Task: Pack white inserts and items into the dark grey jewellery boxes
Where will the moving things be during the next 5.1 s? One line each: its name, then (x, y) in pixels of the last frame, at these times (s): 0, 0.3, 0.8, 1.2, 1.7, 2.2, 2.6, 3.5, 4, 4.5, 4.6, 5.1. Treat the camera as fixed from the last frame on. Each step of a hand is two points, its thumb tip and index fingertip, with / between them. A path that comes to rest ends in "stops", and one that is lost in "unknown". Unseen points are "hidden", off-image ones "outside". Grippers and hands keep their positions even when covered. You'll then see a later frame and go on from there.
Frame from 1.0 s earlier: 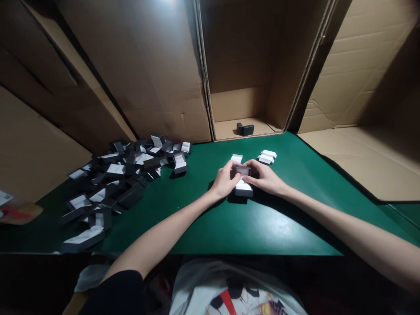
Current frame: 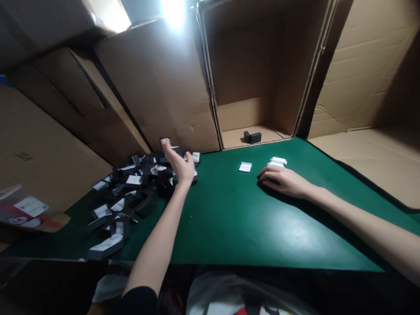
dark grey jewellery box: (191, 164) (160, 157) stops
dark grey jewellery box: (253, 137) (253, 137) (250, 137) (240, 167) (266, 170) (270, 164) (271, 159) (266, 159) (247, 176) stops
flat white lid insert: (245, 167) (245, 167) (245, 167) (236, 180) (237, 175) (237, 173) (238, 174) (237, 174) (245, 179) (256, 186) (259, 186) (258, 179)
right hand: (264, 183)/(262, 182) (276, 162)/(273, 161) (254, 138)/(258, 127) (251, 173)/(249, 166) (268, 176)/(273, 176) (266, 182)/(259, 178) (264, 183)/(258, 172) (271, 173)/(269, 171) (258, 196)/(248, 189) (262, 189)/(254, 176) (262, 190)/(255, 178) (265, 179)/(264, 178)

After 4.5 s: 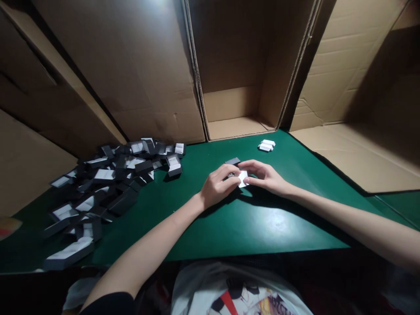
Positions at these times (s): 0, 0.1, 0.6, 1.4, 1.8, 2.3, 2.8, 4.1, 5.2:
dark grey jewellery box: (232, 166) (232, 166) (232, 166) (236, 175) (236, 174) (237, 174) (236, 173) (233, 171) (233, 172)
flat white lid insert: (242, 179) (244, 179) (242, 170) (238, 177) (236, 178) (238, 179) (236, 173) (231, 168) (231, 168)
white padded base insert: (266, 145) (266, 145) (266, 145) (266, 145) (266, 145) (266, 145) (266, 145) (266, 145) (247, 172)
left hand: (240, 182)/(241, 184) (239, 180)/(240, 182) (235, 175)/(236, 174) (230, 168)/(233, 161) (233, 170)/(234, 161) (232, 171)/(235, 162) (231, 170)/(234, 161) (230, 175)/(230, 159) (230, 174)/(230, 160)
right hand: (247, 181)/(240, 168) (247, 182)/(240, 170) (250, 171)/(249, 171) (247, 172)/(245, 172) (245, 173)/(240, 173) (248, 174)/(242, 177) (247, 177)/(236, 176) (261, 161)/(254, 158) (249, 176)/(248, 169)

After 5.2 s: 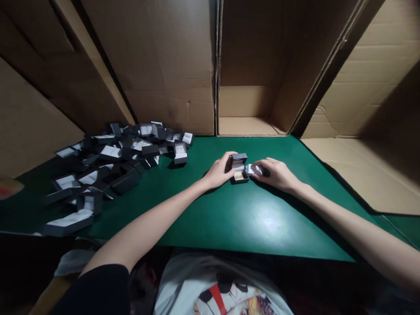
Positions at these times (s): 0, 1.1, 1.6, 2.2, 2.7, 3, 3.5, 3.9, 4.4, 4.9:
dark grey jewellery box: (240, 168) (246, 171) (246, 173) (244, 176) (245, 175) (246, 175) (248, 175) (254, 166) (253, 167) (250, 166)
flat white lid insert: (239, 164) hidden hidden hidden hidden hidden hidden (255, 163) (254, 164) (250, 164)
white padded base insert: (254, 171) (246, 178) (244, 182) (242, 178) hidden hidden hidden (252, 172) stops
left hand: (236, 170)/(239, 155) (241, 176)/(244, 161) (236, 174)/(236, 168) (243, 182)/(244, 177) (243, 179)/(244, 179) (245, 180)/(244, 180) (247, 183)/(244, 182) (245, 184)/(256, 177) (247, 180)/(247, 178) (248, 179)/(249, 175)
right hand: (255, 175)/(255, 167) (248, 185)/(244, 177) (257, 179)/(245, 178) (255, 182)/(248, 178) (253, 180)/(252, 180) (252, 179)/(255, 180) (252, 181)/(255, 181) (262, 172)/(259, 170) (257, 182)/(256, 173) (253, 181)/(253, 179)

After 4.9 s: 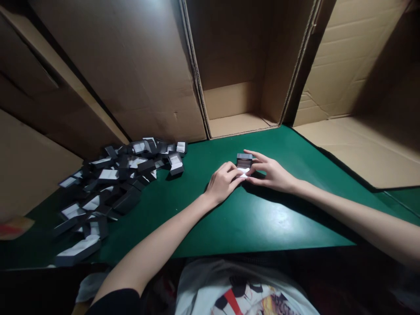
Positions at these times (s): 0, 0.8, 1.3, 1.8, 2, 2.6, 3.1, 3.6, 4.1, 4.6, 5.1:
dark grey jewellery box: (244, 165) (244, 165) (248, 162) (247, 162) (242, 163) (240, 163) (238, 162) (238, 162) (236, 161) (234, 161) (225, 170)
flat white lid insert: (244, 163) (244, 162) (247, 160) (246, 159) (242, 161) (240, 161) (237, 160) (237, 159) (235, 159) (233, 159) hidden
white padded base insert: (243, 172) (244, 172) (244, 170) (244, 170) (241, 171) (239, 172) (239, 169) (239, 170) (237, 168) (237, 169) (229, 177)
left hand: (245, 178)/(245, 175) (244, 180)/(240, 180) (246, 183)/(247, 174) (244, 183)/(246, 175) (241, 182)/(244, 172) (239, 182)/(242, 176) (241, 184)/(242, 173) (239, 180)/(240, 171) (236, 178)/(237, 174) (233, 174)/(238, 165) (232, 175)/(229, 171)
right hand: (250, 179)/(250, 177) (250, 180)/(253, 179) (251, 171)/(251, 171) (255, 170)/(246, 169) (256, 173)/(243, 171) (254, 175)/(242, 172) (255, 174)/(242, 173) (253, 173)/(243, 173) (252, 174)/(243, 172) (252, 169)/(243, 163) (249, 182)/(236, 178)

